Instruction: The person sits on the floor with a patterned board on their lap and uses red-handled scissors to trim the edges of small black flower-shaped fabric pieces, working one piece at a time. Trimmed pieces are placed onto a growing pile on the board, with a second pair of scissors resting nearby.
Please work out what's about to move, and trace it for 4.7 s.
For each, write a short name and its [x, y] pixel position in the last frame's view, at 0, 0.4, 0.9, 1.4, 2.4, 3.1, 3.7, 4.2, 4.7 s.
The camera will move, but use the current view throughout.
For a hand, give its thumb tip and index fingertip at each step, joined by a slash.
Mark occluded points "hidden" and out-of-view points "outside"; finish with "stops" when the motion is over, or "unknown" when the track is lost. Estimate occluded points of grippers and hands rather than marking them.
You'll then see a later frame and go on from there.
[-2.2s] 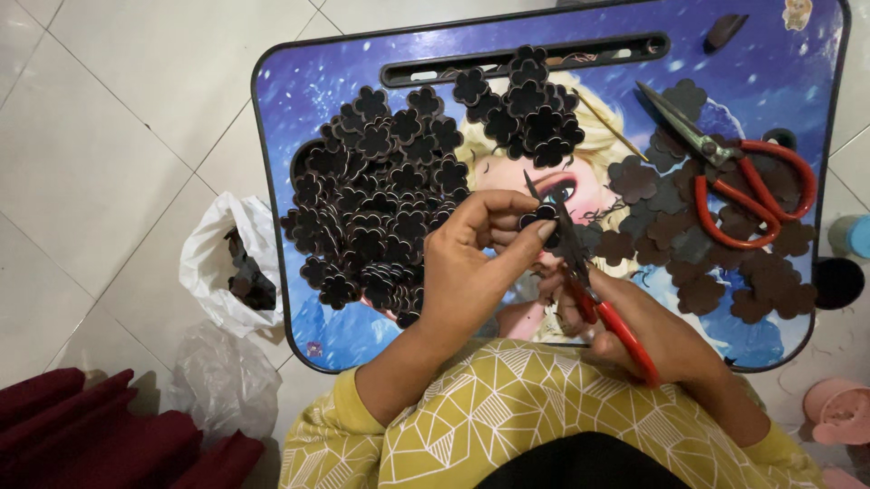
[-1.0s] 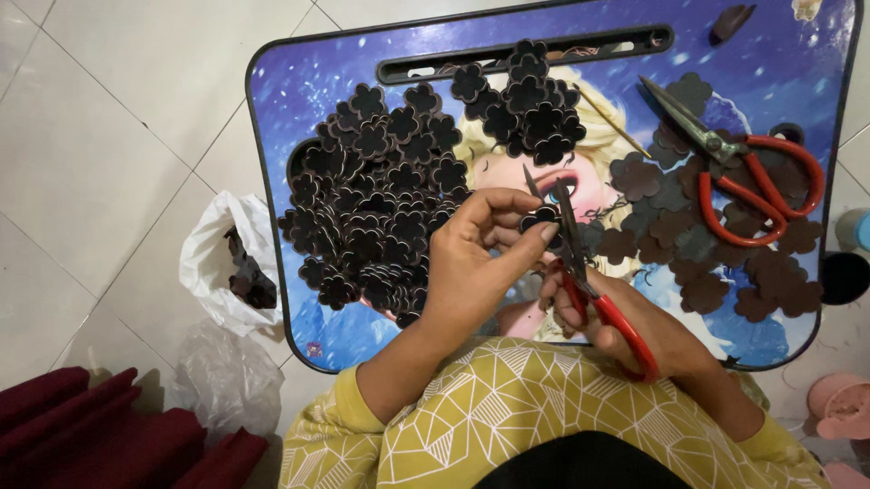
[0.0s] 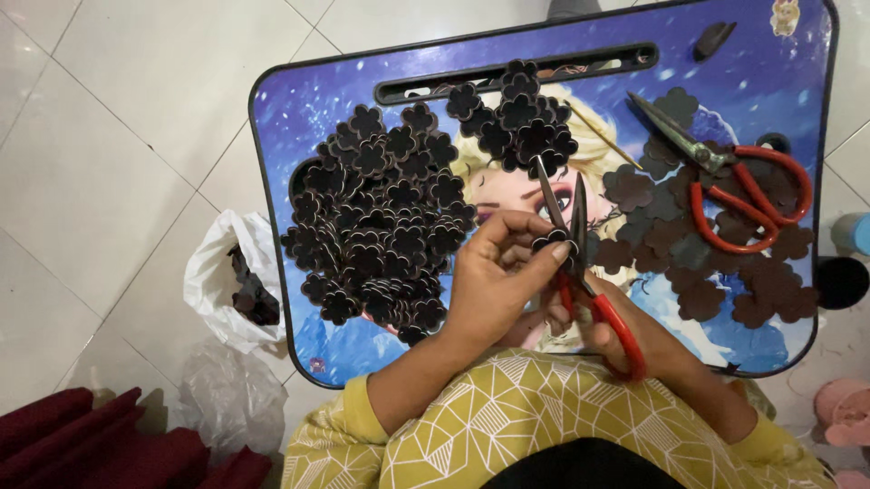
red-handled scissors: [580, 276] [579, 277] [577, 277] [575, 282] [573, 285] [573, 289] [571, 290] [573, 293] [596, 267]
black flower-shaped fabric piece: [553, 249] [552, 248] [548, 250] [541, 252] [537, 254] [530, 255] [524, 254] [517, 253] [509, 227]
left hand: [561, 250]/[549, 232] [556, 251]/[548, 234] [552, 254]/[546, 237] [545, 258]/[542, 236] [538, 259]/[536, 236] [530, 262]/[528, 239] [522, 255]/[521, 237] [514, 253]/[514, 239] [504, 237]/[501, 209]
right hand: [605, 336]/[543, 286] [603, 336]/[548, 292] [595, 332]/[554, 303] [599, 336]/[559, 312] [598, 338]/[562, 319] [601, 339]/[570, 326] [600, 342]/[564, 321] [595, 351]/[545, 299] [608, 318]/[590, 307]

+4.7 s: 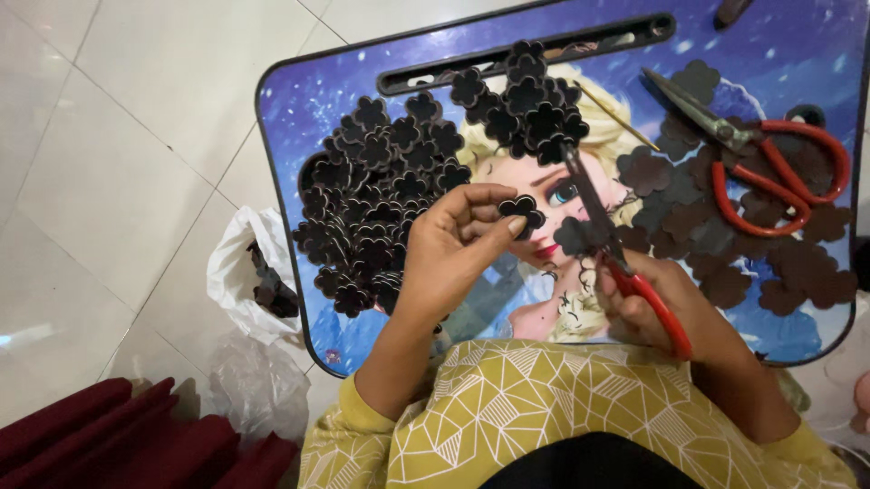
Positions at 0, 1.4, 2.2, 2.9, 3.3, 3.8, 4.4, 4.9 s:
red-handled scissors: [613, 254] [586, 265] [590, 266] stops
black flower-shaped fabric piece: [521, 216] [553, 229] [558, 235] [542, 228] stops
left hand: [515, 227]/[513, 198] [551, 233]/[538, 214] [564, 243]/[555, 219] [548, 233]/[551, 214] [559, 238]/[556, 213] [555, 238]/[554, 216] [548, 232]/[541, 206] [551, 234]/[541, 207]
right hand: [625, 307]/[608, 295] [609, 321]/[556, 282] [612, 326]/[573, 298] [611, 332]/[561, 282] [607, 329]/[561, 274] [605, 327]/[583, 301] [612, 325]/[570, 282] [605, 330]/[563, 280]

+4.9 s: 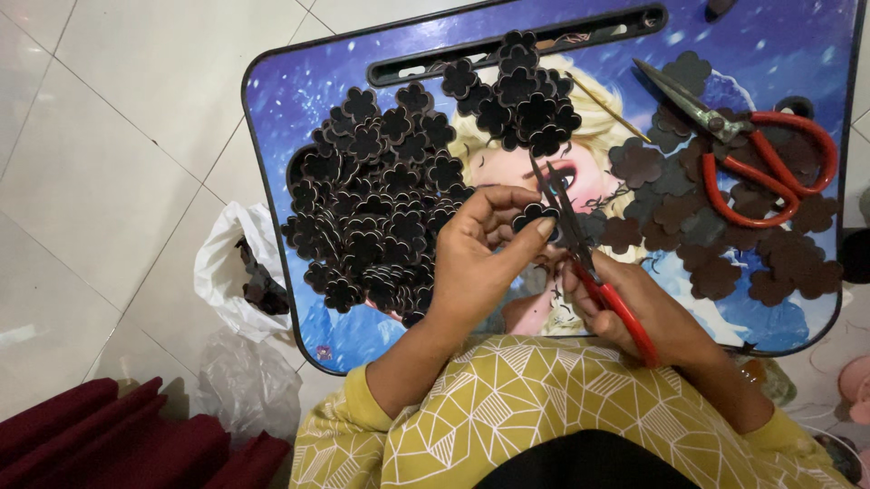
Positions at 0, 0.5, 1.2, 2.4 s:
right hand: [598, 322]/[556, 274] [602, 319]/[556, 271] [601, 316]/[580, 298] [604, 326]/[557, 280]

